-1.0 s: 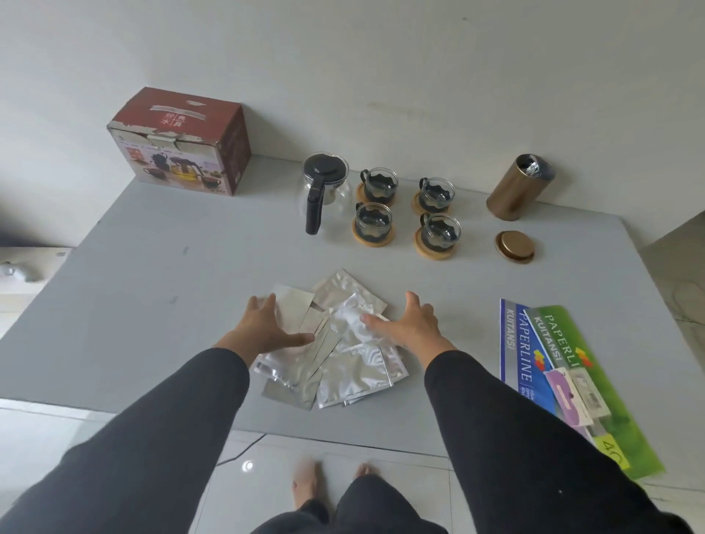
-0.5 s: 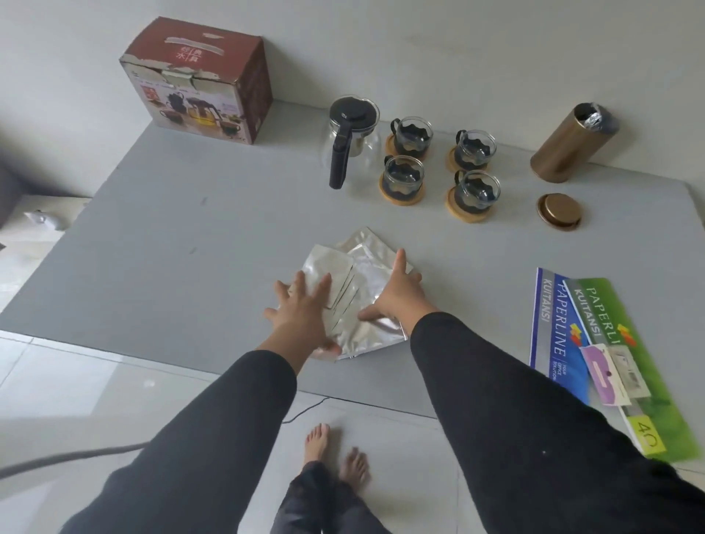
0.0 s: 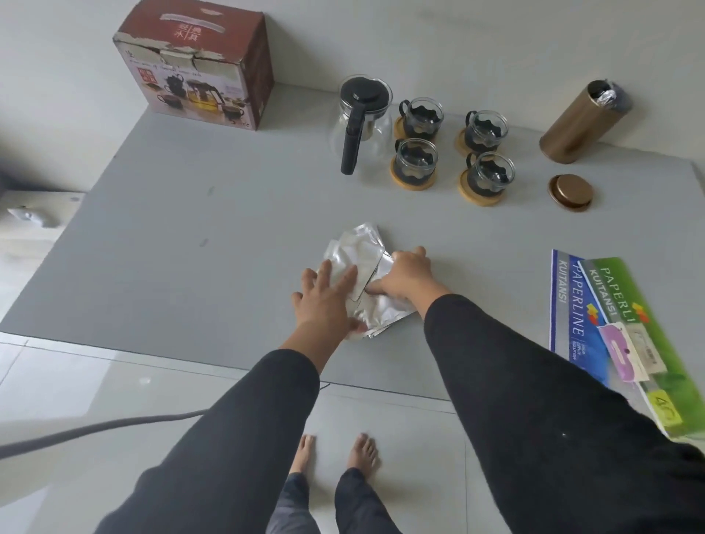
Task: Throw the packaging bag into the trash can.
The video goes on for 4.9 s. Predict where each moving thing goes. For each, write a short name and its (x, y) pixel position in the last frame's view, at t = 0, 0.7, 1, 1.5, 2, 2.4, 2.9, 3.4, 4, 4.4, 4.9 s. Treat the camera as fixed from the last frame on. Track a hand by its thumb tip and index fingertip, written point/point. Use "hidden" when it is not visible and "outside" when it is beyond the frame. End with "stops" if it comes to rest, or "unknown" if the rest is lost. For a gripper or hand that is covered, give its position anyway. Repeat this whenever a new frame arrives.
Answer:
bunch of silver foil packaging bags: (366, 281) (361, 293) (362, 294) (370, 283) (374, 282) (422, 291) (671, 358) outside (566, 497) stops
left hand: (364, 321)/(353, 263) (355, 328)/(352, 273) (354, 322)/(355, 280) (365, 283)/(361, 220) (369, 270)/(369, 218) (428, 275)/(431, 231) outside outside (659, 515)/(658, 491) outside outside
right hand: (367, 279)/(392, 265) (349, 293)/(363, 289) (353, 297)/(365, 288) (371, 279)/(387, 275) (377, 271)/(389, 274) (434, 287)/(452, 301) outside outside outside outside outside

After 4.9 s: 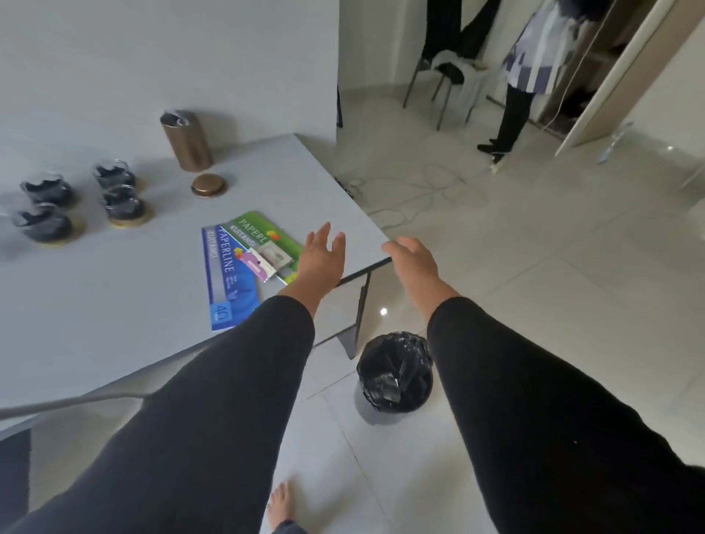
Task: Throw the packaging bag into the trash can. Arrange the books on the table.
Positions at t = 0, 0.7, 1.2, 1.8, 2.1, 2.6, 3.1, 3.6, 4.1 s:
green and blue receipt books with pink packet: (251, 264) (262, 271) (264, 280) (257, 294) (258, 298) (264, 244) (267, 200) (265, 203) (261, 198)
left hand: (340, 233)/(327, 223) (217, 260)/(206, 272) (228, 252)/(213, 273) (226, 275)/(214, 281) (223, 276)/(223, 281) (227, 211)/(223, 220) (250, 161)/(244, 170) (241, 158)/(240, 170) (243, 157)/(230, 160)
right hand: (385, 242)/(395, 238) (261, 248)/(279, 252) (265, 252)/(293, 241) (236, 275)/(262, 271) (234, 279)/(247, 281) (248, 207)/(265, 200) (262, 161)/(265, 157) (261, 164)/(262, 168) (253, 156)/(254, 159)

